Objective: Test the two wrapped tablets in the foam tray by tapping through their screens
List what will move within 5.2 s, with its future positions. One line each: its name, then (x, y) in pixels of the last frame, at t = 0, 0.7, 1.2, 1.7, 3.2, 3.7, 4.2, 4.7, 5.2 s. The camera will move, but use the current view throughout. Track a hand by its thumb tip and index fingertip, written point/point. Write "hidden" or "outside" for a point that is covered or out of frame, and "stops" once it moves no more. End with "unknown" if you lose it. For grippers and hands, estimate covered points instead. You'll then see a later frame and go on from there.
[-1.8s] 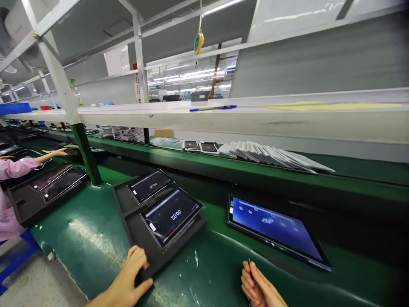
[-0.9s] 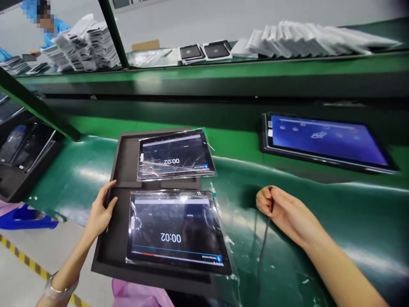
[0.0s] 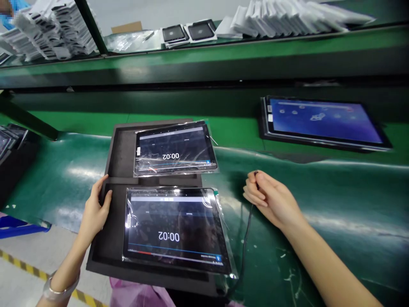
black charging cable: (245, 234) (245, 237) (256, 245) (257, 244) (284, 271) (286, 262) stops
left hand: (111, 190)/(106, 176) (113, 191)/(116, 179) (154, 196)/(154, 176) (163, 190)/(162, 164) (141, 222)/(132, 197) (147, 154)/(151, 138) (168, 172)/(175, 158) (186, 236)/(198, 180) (189, 250)/(209, 194)
right hand: (253, 173)/(252, 184) (234, 186)/(222, 183) (231, 195)/(226, 193) (229, 201)/(224, 201) (231, 212)/(222, 210) (247, 191)/(228, 193) (245, 189)/(230, 197) (245, 189)/(228, 195) (244, 188)/(227, 194)

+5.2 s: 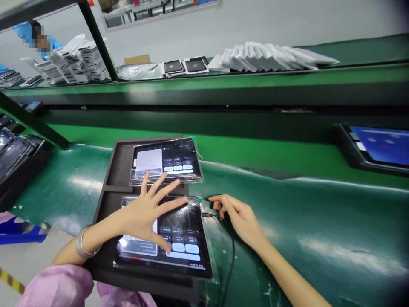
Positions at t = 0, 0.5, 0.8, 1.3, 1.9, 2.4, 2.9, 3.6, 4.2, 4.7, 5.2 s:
left hand: (170, 250)/(187, 198) (171, 200)/(169, 173) (180, 195)/(181, 164) (199, 203)/(194, 174) (197, 252)/(209, 205) (200, 253)/(210, 207) (198, 212)/(199, 188) (166, 161)/(167, 147) (178, 186)/(183, 150) (171, 189)/(181, 154) (162, 202)/(178, 186)

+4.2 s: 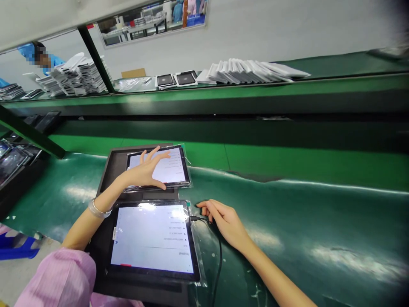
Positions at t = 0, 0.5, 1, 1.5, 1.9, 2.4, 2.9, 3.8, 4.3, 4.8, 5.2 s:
left hand: (167, 191)/(172, 157) (161, 194)/(168, 160) (152, 207)/(166, 190) (151, 218)/(155, 204) (150, 172)/(154, 164) (149, 157)/(151, 159) (150, 158)/(151, 159) (151, 205)/(147, 180) (150, 207)/(150, 178) (151, 174)/(151, 159) (150, 158)/(156, 153)

